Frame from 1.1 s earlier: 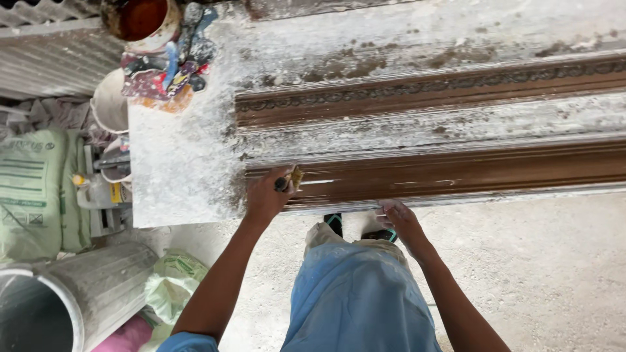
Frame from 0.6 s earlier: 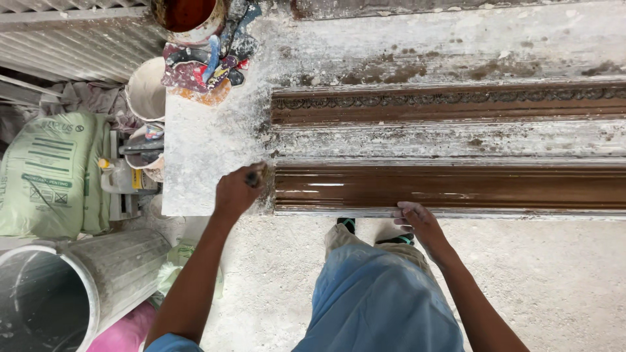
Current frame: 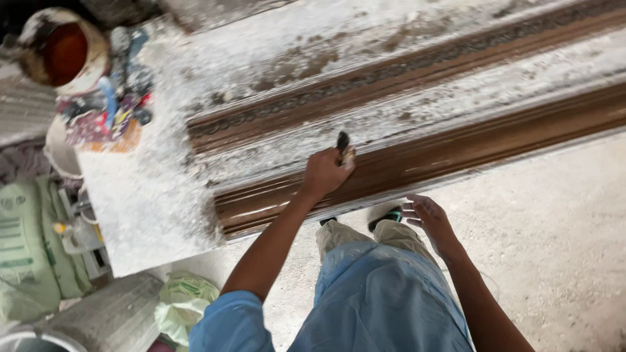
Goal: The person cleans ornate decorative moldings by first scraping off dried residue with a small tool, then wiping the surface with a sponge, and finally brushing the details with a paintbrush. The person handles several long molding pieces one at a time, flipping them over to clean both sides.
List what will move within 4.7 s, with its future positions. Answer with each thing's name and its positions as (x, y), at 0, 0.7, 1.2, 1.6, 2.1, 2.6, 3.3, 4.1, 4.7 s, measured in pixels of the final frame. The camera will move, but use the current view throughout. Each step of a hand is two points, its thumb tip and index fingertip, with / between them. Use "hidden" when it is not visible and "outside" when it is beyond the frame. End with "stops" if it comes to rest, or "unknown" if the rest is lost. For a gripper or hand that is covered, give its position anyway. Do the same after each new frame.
black-handled paintbrush: (344, 151) (588, 77) outside outside outside outside outside (578, 96) (379, 148)
left hand: (352, 160)/(340, 160) (603, 89)/(577, 93) outside outside outside outside outside (592, 90)/(568, 103) (396, 144)/(377, 156)
right hand: (418, 202)/(408, 199) (603, 166)/(582, 160) outside outside outside outside outside outside (463, 176)/(455, 183)

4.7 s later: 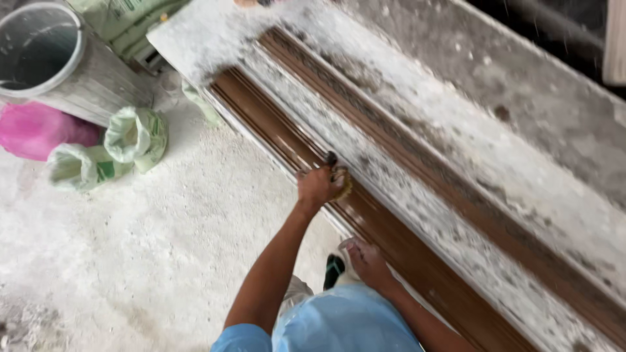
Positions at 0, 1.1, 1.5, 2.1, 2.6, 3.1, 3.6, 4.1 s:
black-handled paintbrush: (336, 173) (307, 98) (258, 63) (328, 120) (412, 192) (500, 255) (619, 351) outside
left hand: (346, 182)/(330, 178) (300, 104)/(318, 101) (256, 61)/(269, 65) (323, 121)/(333, 125) (400, 190)/(423, 194) (488, 259)/(499, 247) outside/(608, 338) outside
right hand: (349, 244)/(343, 248) (374, 186)/(407, 206) (372, 191)/(410, 210) (371, 190)/(404, 210) (360, 182)/(385, 199) (426, 251)/(433, 250) outside outside

